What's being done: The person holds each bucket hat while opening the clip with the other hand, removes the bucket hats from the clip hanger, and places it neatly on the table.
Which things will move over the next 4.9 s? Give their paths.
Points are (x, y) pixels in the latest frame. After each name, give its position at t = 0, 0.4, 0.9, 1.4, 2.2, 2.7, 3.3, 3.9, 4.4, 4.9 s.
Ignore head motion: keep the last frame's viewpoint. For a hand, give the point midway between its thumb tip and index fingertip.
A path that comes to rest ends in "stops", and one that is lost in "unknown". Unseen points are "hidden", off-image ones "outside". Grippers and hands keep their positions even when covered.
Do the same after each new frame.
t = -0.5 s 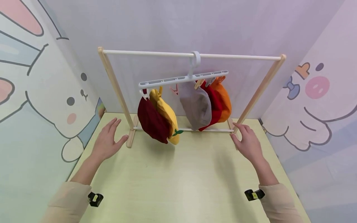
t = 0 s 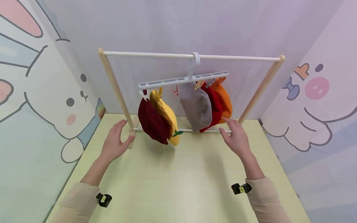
maroon bucket hat: (153, 122) (153, 122) (153, 122) (153, 122) (152, 119) (153, 118) (151, 118) (151, 121) (151, 126) (153, 130)
left hand: (128, 129) (134, 129) (142, 125) (147, 121) (152, 116) (153, 115) (149, 116) (149, 120) (149, 124) (150, 127)
right hand: (223, 125) (213, 121) (202, 117) (190, 115) (173, 113) (167, 111) (159, 111) (155, 108) (153, 105) (151, 104)

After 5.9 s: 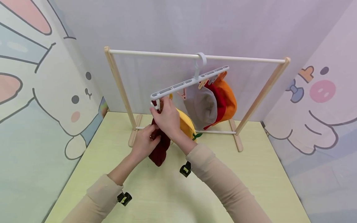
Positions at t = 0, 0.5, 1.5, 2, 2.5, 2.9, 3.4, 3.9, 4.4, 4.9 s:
maroon bucket hat: (161, 140) (161, 141) (161, 140) (159, 140) (156, 140) (154, 139) (152, 138) (147, 140) (142, 140) (133, 142)
left hand: (159, 134) (159, 135) (158, 134) (156, 135) (153, 136) (150, 136) (147, 136) (139, 133) (134, 132) (124, 133)

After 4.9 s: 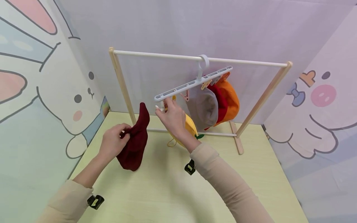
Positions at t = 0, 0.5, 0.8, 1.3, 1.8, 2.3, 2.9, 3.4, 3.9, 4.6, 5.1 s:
maroon bucket hat: (135, 142) (123, 142) (116, 142) (106, 144) (98, 146) (90, 147) (99, 148) (108, 146) (115, 147) (91, 157) (91, 157)
left hand: (126, 133) (114, 131) (108, 130) (98, 129) (90, 129) (83, 129) (92, 132) (103, 136) (110, 141) (110, 145) (111, 145)

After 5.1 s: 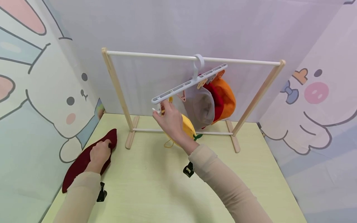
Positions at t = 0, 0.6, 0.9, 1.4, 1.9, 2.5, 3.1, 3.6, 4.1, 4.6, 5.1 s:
left hand: (106, 147) (108, 151) (108, 153) (111, 158) (111, 158) (115, 154) (124, 148) (131, 147) (138, 143) (142, 140) (145, 138)
right hand: (156, 108) (156, 108) (156, 108) (156, 107) (155, 108) (155, 107) (153, 104) stops

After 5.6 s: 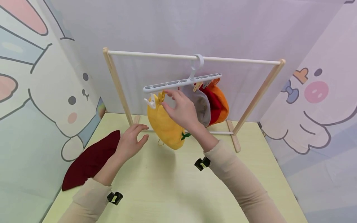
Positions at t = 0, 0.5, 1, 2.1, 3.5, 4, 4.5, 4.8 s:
yellow bucket hat with green sprout: (166, 124) (166, 124) (166, 124) (168, 118) (165, 115) stops
left hand: (147, 133) (152, 132) (157, 130) (176, 129) (179, 126) (174, 125) (170, 126) (169, 126)
right hand: (163, 98) (170, 102) (175, 104) (181, 107) (174, 105) (175, 104) (171, 102) (170, 100)

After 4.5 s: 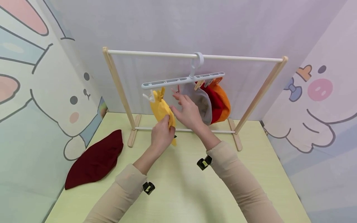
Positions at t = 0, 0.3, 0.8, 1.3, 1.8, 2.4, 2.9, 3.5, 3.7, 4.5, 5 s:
yellow bucket hat with green sprout: (163, 114) (163, 114) (166, 119) (166, 122) (166, 123) (167, 124) (167, 125) (166, 125) (170, 142) (160, 143) (153, 143)
left hand: (171, 125) (170, 125) (170, 128) (168, 129) (166, 131) (167, 133) (168, 132) (167, 134) (165, 136) (157, 136) (150, 134)
right hand: (171, 101) (170, 99) (165, 98) (162, 97) (162, 94) (163, 94) (163, 94) (166, 94) (167, 94) (164, 95) (163, 96)

